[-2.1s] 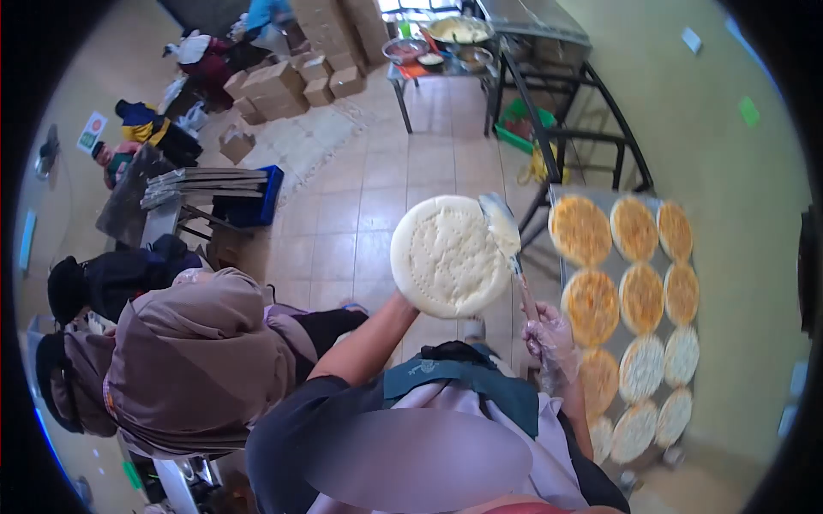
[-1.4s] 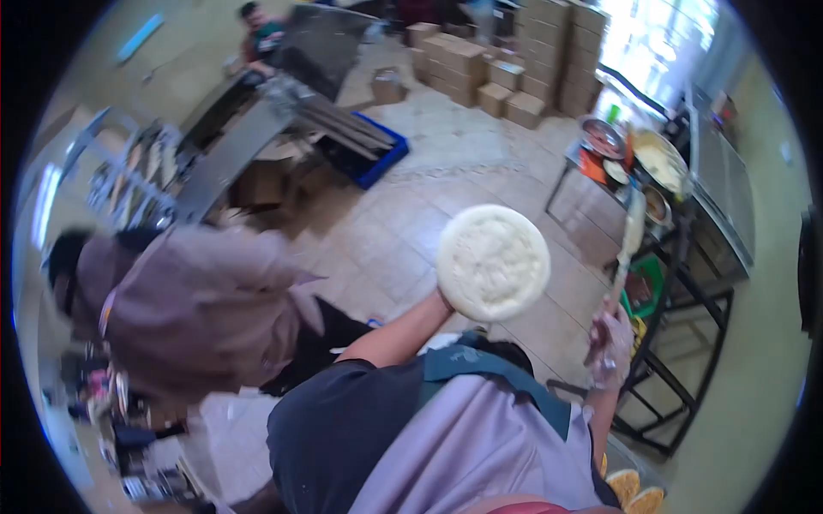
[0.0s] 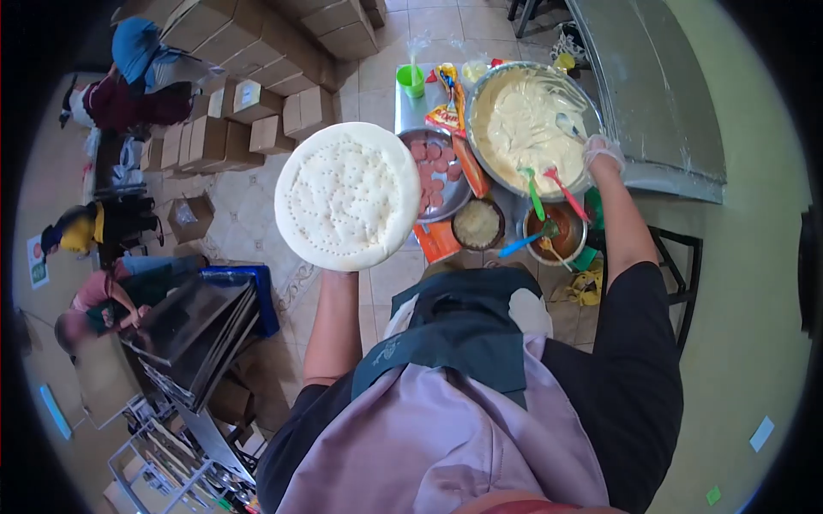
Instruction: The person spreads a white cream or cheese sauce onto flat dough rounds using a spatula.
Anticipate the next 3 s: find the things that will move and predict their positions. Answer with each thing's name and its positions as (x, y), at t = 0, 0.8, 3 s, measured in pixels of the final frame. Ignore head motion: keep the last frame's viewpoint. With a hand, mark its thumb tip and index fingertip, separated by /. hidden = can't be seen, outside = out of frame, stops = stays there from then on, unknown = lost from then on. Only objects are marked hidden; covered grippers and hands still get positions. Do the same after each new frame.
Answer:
wooden-handled metal spatula: (577, 135) (512, 156) (509, 183)
right hand: (589, 140)/(593, 145) (534, 175)/(539, 175) (540, 204)/(539, 202)

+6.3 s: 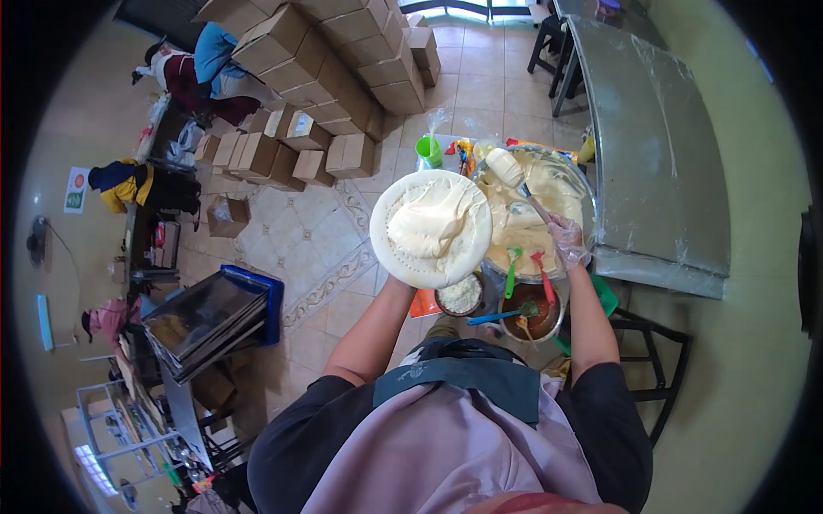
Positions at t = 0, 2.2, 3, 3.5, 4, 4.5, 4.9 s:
wooden-handled metal spatula: (526, 193) outside outside outside outside outside outside
right hand: (550, 224)/(548, 214) outside outside outside outside outside outside

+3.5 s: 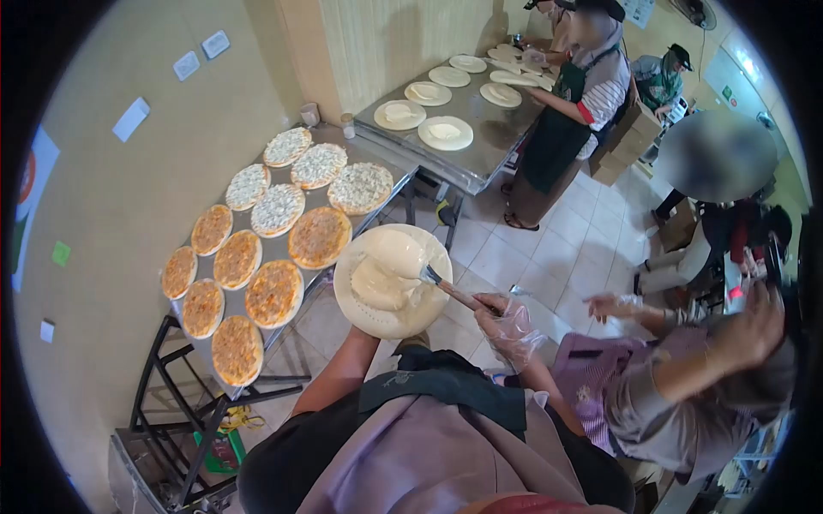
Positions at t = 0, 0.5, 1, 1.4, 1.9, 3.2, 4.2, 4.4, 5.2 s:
round flat pizza base: hidden (435, 135) (464, 110) (469, 100) (459, 74) (468, 82) (455, 63) (459, 66) (463, 59)
wooden-handled metal spatula: (435, 278) (477, 131) (488, 107) (487, 86) (475, 71) (470, 73) (471, 70) (473, 68) (479, 49)
right hand: (478, 313)/(477, 300) (497, 161)/(502, 155) (515, 121)/(513, 118) (512, 99)/(507, 98) (494, 84)/(491, 85) (489, 82)/(482, 80) (493, 73)/(485, 79) (495, 69)/(488, 76) (497, 55)/(494, 59)

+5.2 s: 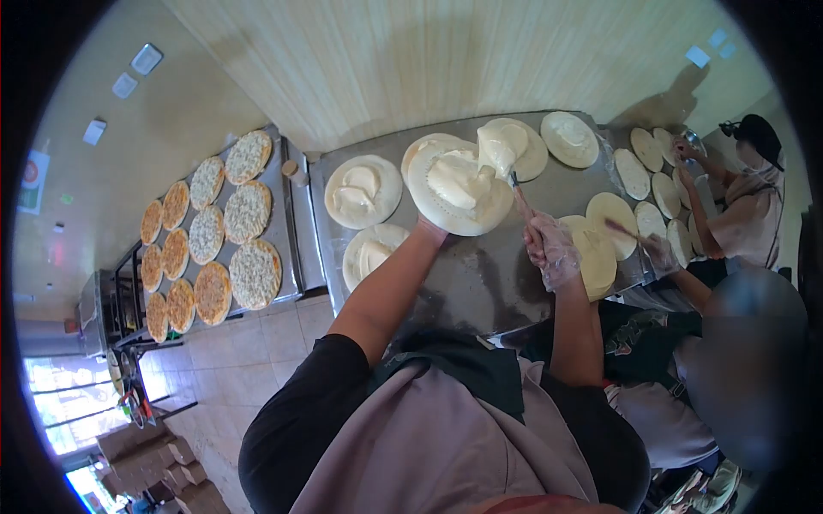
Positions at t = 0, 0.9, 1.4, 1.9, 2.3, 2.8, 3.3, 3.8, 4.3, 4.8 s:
round flat pizza base: (460, 188) (443, 196) (423, 215) (402, 235) (377, 242) (276, 323) hidden hidden hidden hidden
wooden-handled metal spatula: (514, 181) (576, 154) (554, 155) (566, 149) (449, 191) (292, 346) (294, 390) (313, 401) (300, 350) (274, 373)
left hand: (437, 168)/(461, 158) (416, 180)/(441, 170) unknown
right hand: (535, 218)/(526, 220) (567, 171)/(568, 173) (543, 183)/(545, 183) (565, 173)/(564, 169) (498, 229)/(488, 201) (344, 354)/(317, 344) (342, 400)/(318, 384) (364, 425)/(338, 411) (349, 380)/(329, 358) (317, 395)/(291, 378)

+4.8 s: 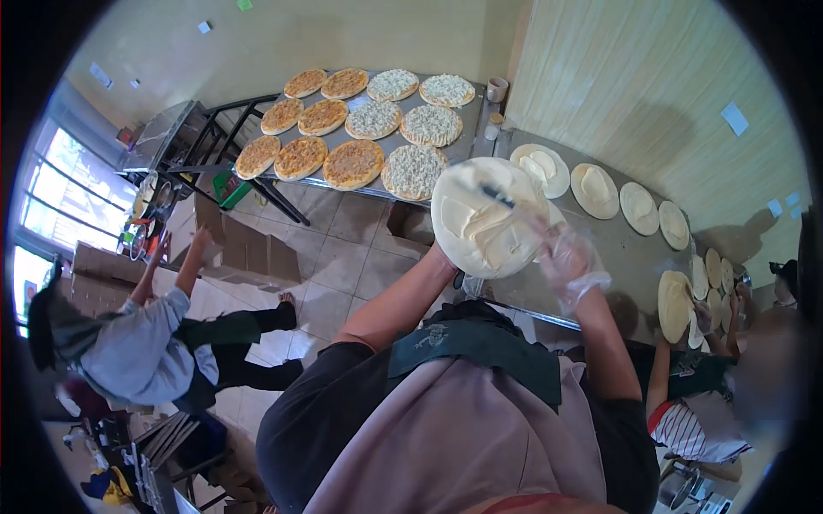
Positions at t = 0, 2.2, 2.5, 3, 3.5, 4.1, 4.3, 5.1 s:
round flat pizza base: hidden (478, 215) (474, 220) (468, 210) (462, 200) (452, 182) (446, 178) (421, 167)
wooden-handled metal spatula: (517, 211) (531, 199) (520, 260) (519, 271) (527, 268) (546, 236) (539, 235) (472, 228)
right hand: (544, 246)/(535, 221) (561, 238)/(554, 218) (564, 279)/(553, 259) (564, 283)/(554, 263) (567, 284)/(563, 268) (573, 269)/(572, 256) (565, 267)/(561, 248) (502, 275)/(498, 248)

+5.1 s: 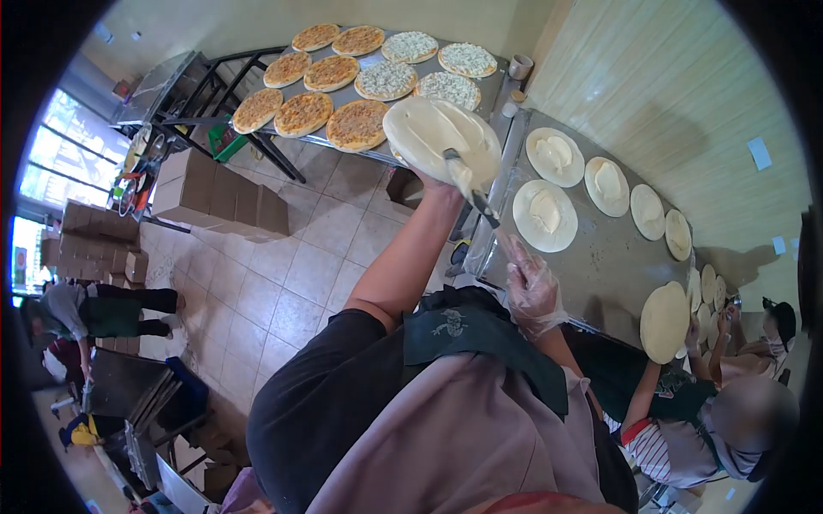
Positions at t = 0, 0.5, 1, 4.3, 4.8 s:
round flat pizza base: (442, 141) (468, 166) (465, 179) hidden hidden
wooden-handled metal spatula: (490, 216) (534, 190) (501, 231) (490, 186) (456, 172)
left hand: (400, 137)/(422, 109) (432, 152)/(461, 132) (438, 162)/(474, 150) unknown
right hand: (515, 270)/(515, 241) (553, 231)/(553, 211) (514, 273)/(510, 255) (531, 235)/(513, 201) (499, 217)/(480, 191)

